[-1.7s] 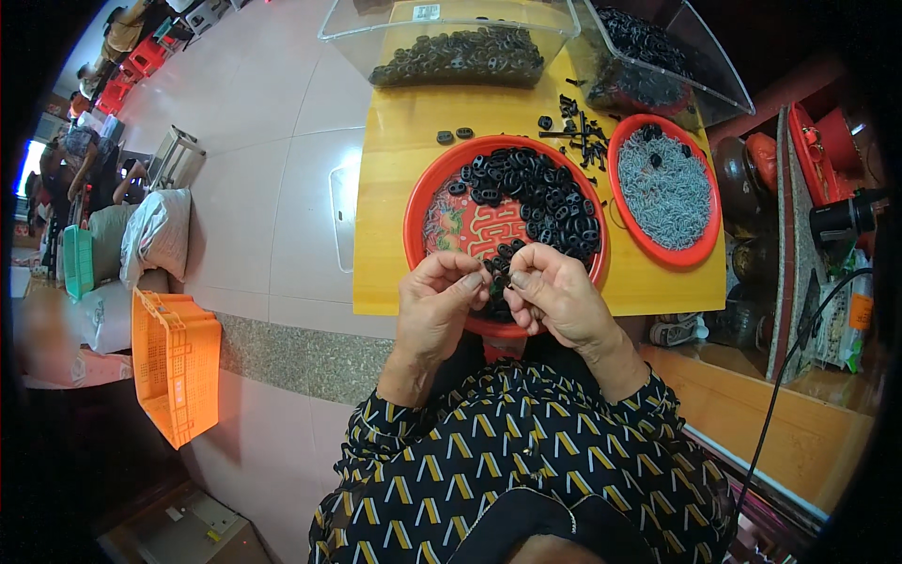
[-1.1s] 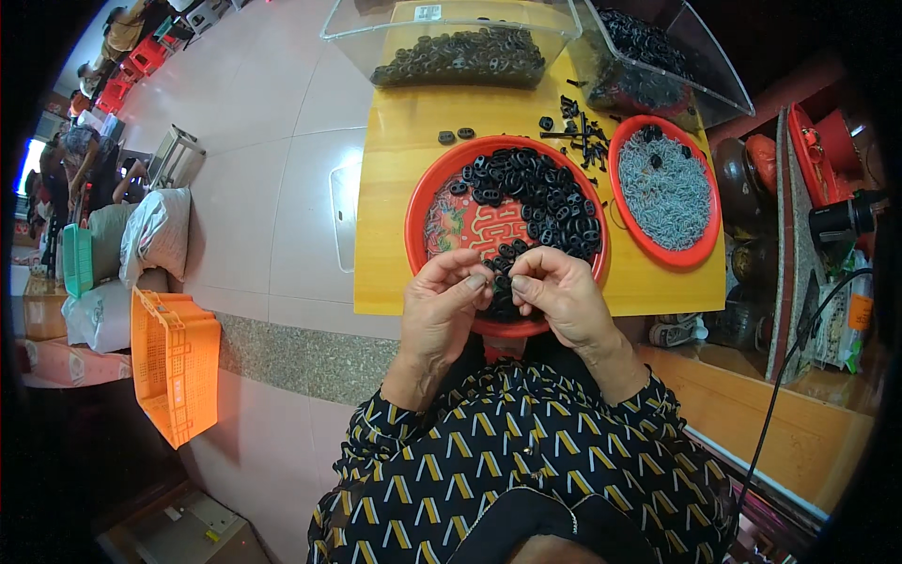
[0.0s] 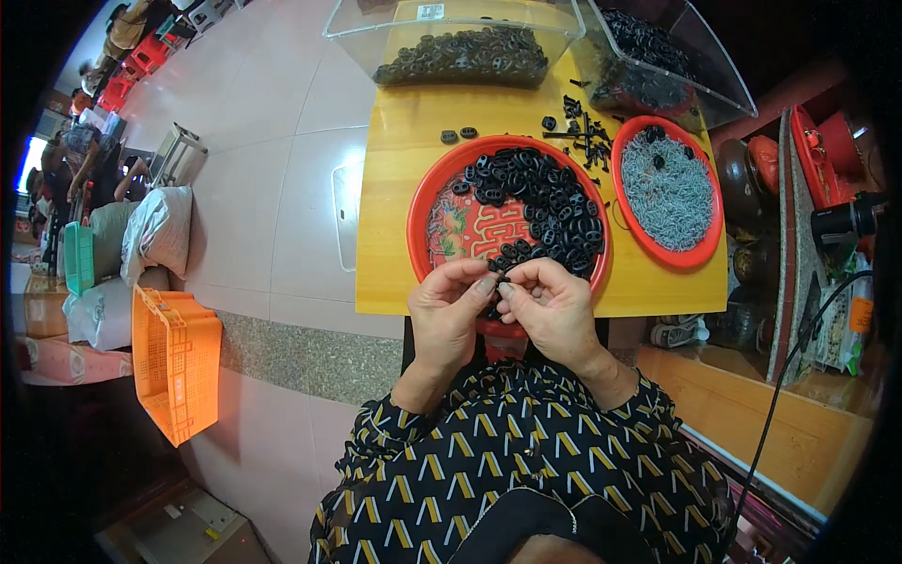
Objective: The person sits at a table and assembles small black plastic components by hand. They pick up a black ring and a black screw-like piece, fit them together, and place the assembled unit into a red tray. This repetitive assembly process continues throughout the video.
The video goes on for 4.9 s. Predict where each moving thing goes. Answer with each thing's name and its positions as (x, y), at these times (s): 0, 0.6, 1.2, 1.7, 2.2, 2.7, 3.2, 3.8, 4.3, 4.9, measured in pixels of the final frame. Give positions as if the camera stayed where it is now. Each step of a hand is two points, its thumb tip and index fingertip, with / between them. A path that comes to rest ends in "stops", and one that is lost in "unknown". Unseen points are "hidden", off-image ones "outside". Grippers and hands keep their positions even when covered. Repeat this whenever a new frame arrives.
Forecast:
small black plastic insert: (502, 281) (534, 257) (538, 258) (530, 250) (523, 259) (518, 281) (518, 287) (516, 289) (513, 289) hidden
black oval plastic ring: hidden hidden (502, 217) (508, 263) (503, 277) (497, 284) (501, 290) stops
left hand: (486, 283)/(481, 263) (494, 230)/(493, 211) (495, 225)/(494, 219) (503, 273)/(503, 265) (507, 291)/(507, 261) (499, 299)/(496, 266) (504, 307)/(504, 273) (507, 308)/(505, 275) stops
right hand: (507, 286)/(506, 282) (536, 263)/(535, 255) (547, 262)/(543, 258) (541, 247)/(534, 242) (536, 254)/(527, 249) (524, 282)/(525, 282) (523, 290)/(525, 287) stops

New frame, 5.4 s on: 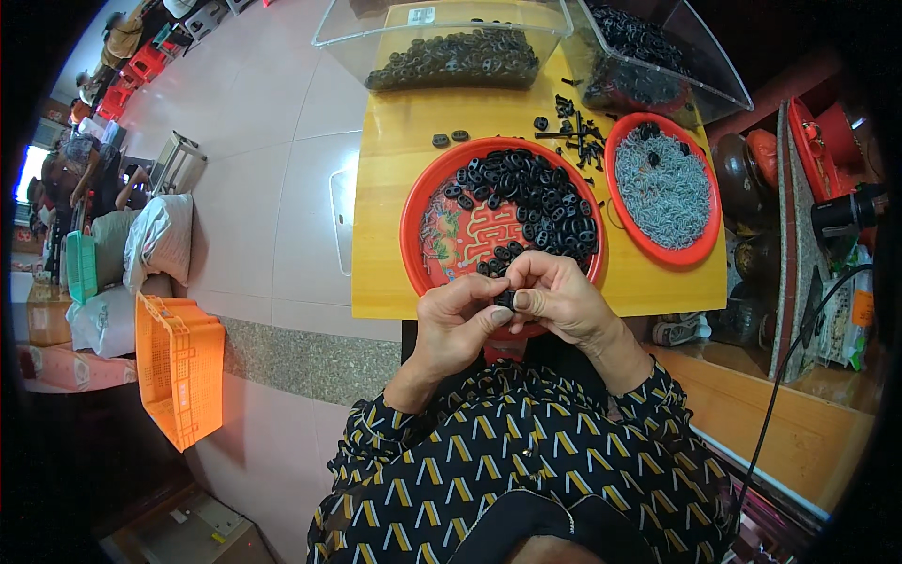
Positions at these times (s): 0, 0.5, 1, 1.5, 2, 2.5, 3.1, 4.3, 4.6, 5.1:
left hand: (506, 310)/(506, 284) (502, 300)/(500, 272) (504, 311)/(501, 275) (443, 291)/(432, 269) (433, 289)/(428, 270) (433, 291)/(429, 272) (433, 290)/(428, 272) (445, 257)/(444, 254) (431, 251)/(435, 245) (443, 259)/(439, 258)
right hand: (516, 295)/(510, 287) (512, 282)/(504, 276) (507, 292)/(506, 297) (627, 112)/(609, 116) (569, 231)/(568, 223) (511, 310)/(512, 301) (499, 307)/(499, 302) (489, 306)/(490, 303) (496, 301)/(497, 295) (505, 298)/(505, 294)

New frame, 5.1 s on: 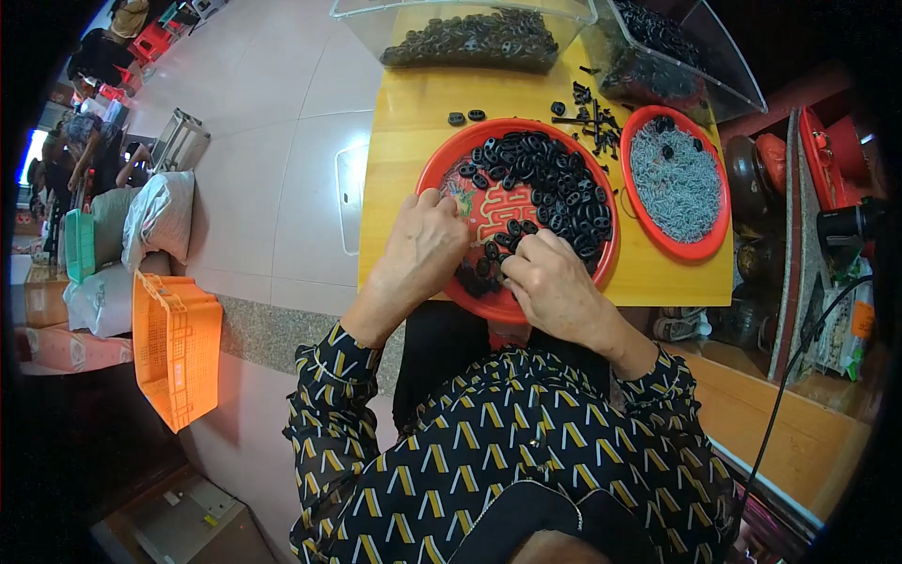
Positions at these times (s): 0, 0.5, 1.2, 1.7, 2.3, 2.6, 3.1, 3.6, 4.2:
small black plastic insert: hidden hidden (502, 264) (517, 246) (518, 262) (518, 261) (520, 260) (524, 272) (561, 250)
left hand: (454, 239)/(450, 237) (454, 232)/(454, 223) (442, 210)/(452, 199) (503, 262)/(503, 252) (497, 268)/(503, 255) (495, 269)/(502, 255) (507, 271)/(510, 263) (516, 278)/(516, 274) (492, 243)/(499, 230)
right hand: (516, 280)/(517, 277) (499, 287)/(498, 283) (518, 265)/(514, 256) (528, 249)/(523, 241) (524, 268)/(523, 262) unknown

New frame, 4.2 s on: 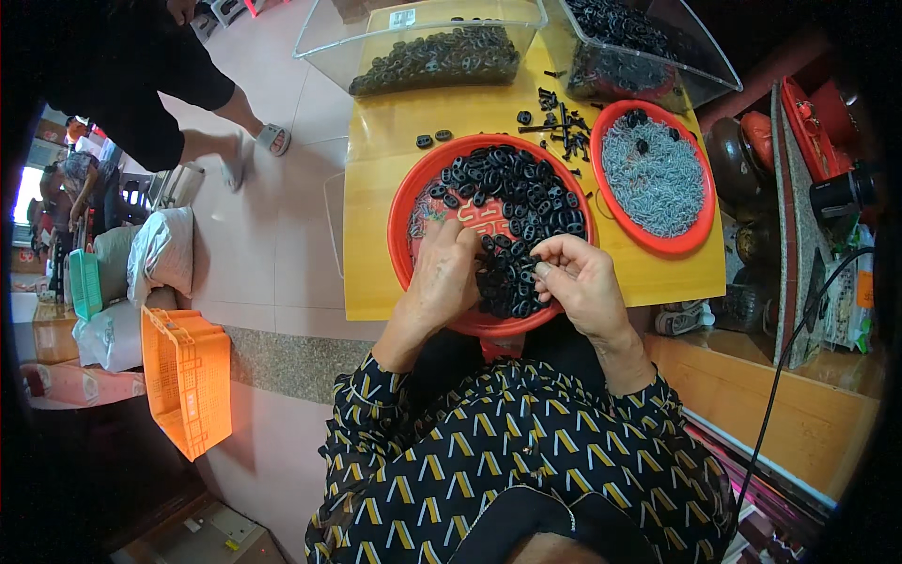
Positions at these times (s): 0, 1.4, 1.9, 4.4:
small black plastic insert: (534, 261) (498, 279) (499, 282) hidden
left hand: (470, 259)/(475, 247) (474, 296)/(471, 269) (483, 298)/(477, 271) (473, 304)/(466, 270)
right hand: (538, 267)/(532, 256) (500, 284)/(500, 277) (502, 286)/(503, 282) (526, 240)/(529, 250)

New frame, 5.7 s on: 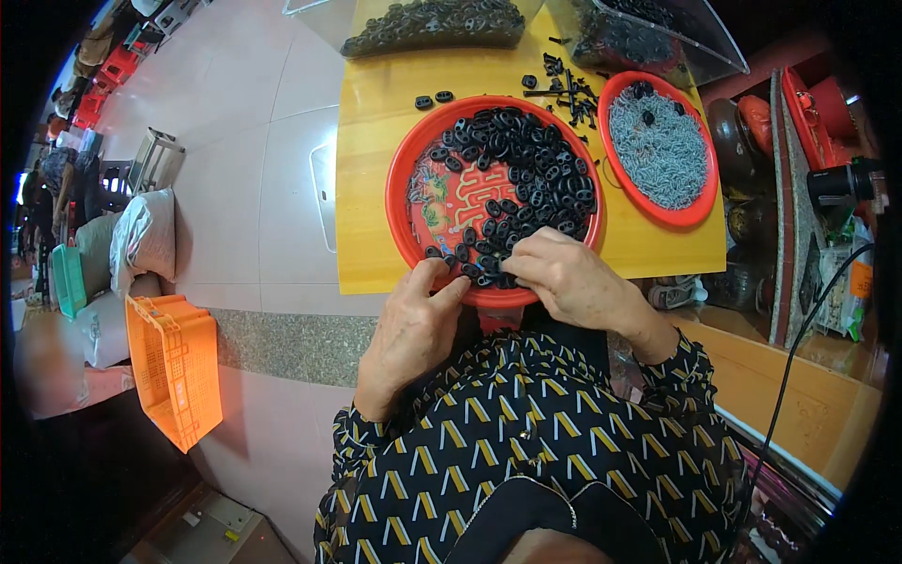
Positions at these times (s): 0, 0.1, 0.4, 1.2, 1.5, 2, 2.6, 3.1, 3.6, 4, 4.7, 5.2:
small black plastic insert: hidden hidden hidden hidden hidden hidden hidden hidden (511, 281) (505, 290) (505, 262) (484, 246)
left hand: (451, 306)/(463, 280) (450, 307)/(462, 279) (447, 311)/(458, 278) (448, 307)/(455, 281) (446, 310)/(454, 280) (449, 311)/(453, 282) (451, 309)/(456, 278) (439, 298)/(438, 270) (432, 246)/(444, 239) (442, 242)/(444, 235) (456, 235)/(435, 226) (470, 248)/(460, 241)
right hand: (535, 277)/(528, 272) (534, 272)/(527, 266) (532, 269)/(522, 257) (489, 277)/(484, 273) (539, 233)/(533, 222) (581, 140)/(577, 126) (518, 285)/(508, 276) (512, 284)/(507, 281) (521, 284)/(519, 277) (511, 294)/(512, 292) (504, 271)/(506, 265) (483, 252)/(481, 244)

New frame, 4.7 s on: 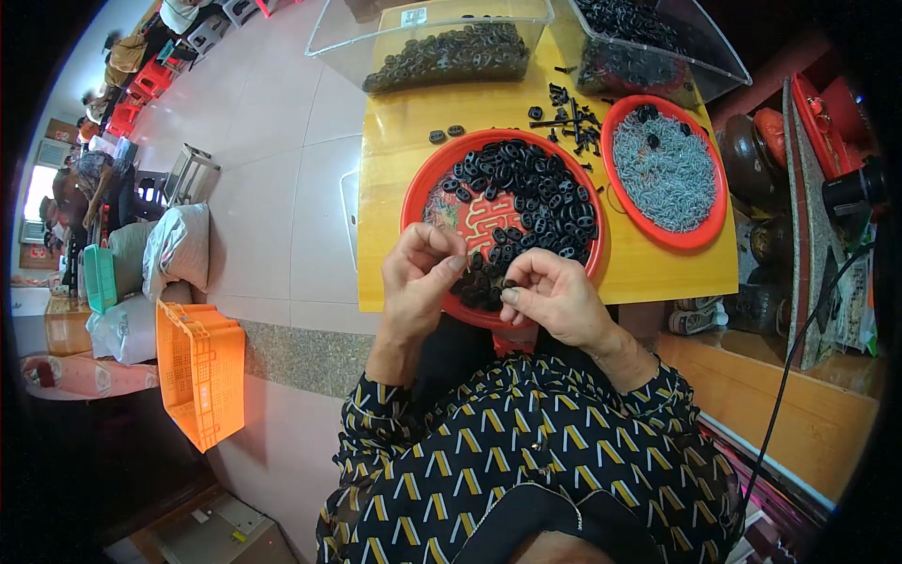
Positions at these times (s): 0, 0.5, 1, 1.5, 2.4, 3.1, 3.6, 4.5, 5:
small black plastic insert: (509, 285) (489, 269) (489, 276) (489, 275) (491, 282) (499, 282) (546, 256) (500, 276) (500, 278)
left hand: (462, 259)/(443, 251) (476, 271)/(466, 265) (477, 283)/(480, 274) (474, 276)/(474, 278) (471, 279)/(462, 264) (490, 282)/(488, 275) (495, 236)/(496, 224) (463, 287)/(461, 258) (476, 294)/(476, 262)
right hand: (508, 293)/(510, 287) (487, 275)/(486, 268) (490, 280)/(485, 277) (494, 277)/(489, 275) (493, 290)/(494, 282) (503, 286)/(503, 284) (545, 261)/(546, 254) (503, 279)/(504, 276) (500, 283)/(503, 277)

